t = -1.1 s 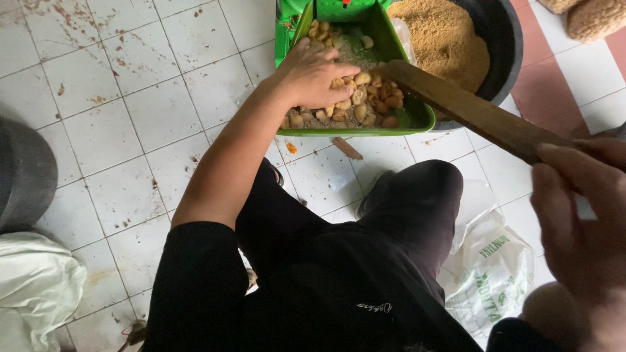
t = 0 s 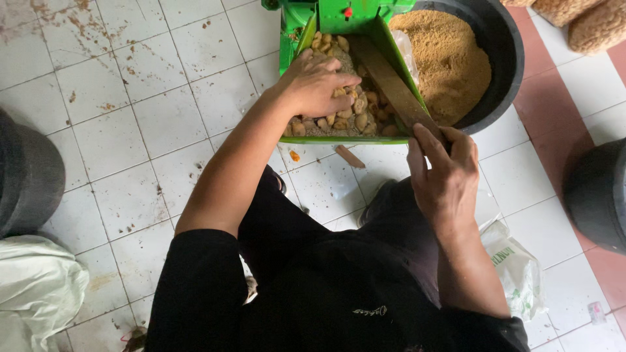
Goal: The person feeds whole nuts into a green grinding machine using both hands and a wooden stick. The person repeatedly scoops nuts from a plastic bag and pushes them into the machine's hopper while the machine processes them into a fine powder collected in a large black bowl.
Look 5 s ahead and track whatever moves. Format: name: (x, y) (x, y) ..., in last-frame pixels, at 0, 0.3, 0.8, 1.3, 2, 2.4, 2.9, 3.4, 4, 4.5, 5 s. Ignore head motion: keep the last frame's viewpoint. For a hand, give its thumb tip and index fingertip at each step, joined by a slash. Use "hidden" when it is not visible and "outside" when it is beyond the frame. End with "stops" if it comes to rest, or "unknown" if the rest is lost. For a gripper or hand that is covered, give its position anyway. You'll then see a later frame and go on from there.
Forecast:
flat wooden stick: (394, 90) (384, 82) (422, 94) (412, 93) (409, 97) (398, 93) (381, 77) (397, 92) (391, 83) (413, 83) (429, 101)
right hand: (412, 138)/(418, 119) (395, 130)/(401, 113) (468, 155)/(474, 143) (439, 133)/(444, 121) (439, 147)/(445, 137) (415, 139)/(423, 122) (386, 126)/(393, 109) (407, 141)/(415, 123) (408, 126)/(415, 109) (432, 114)/(439, 101) (457, 148)/(469, 139)

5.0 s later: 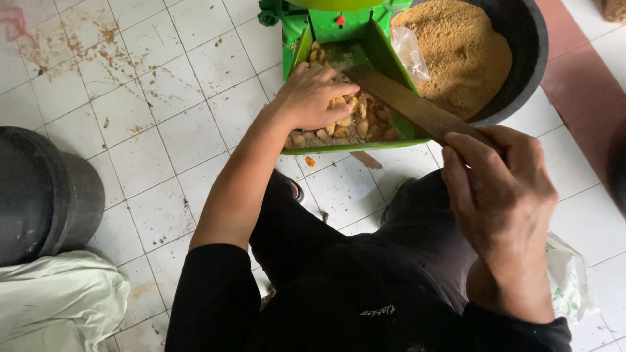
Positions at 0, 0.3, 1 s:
flat wooden stick: (413, 107) (440, 129) (374, 82)
right hand: (447, 152)/(457, 142) (474, 177)/(483, 167) (387, 124)/(391, 104)

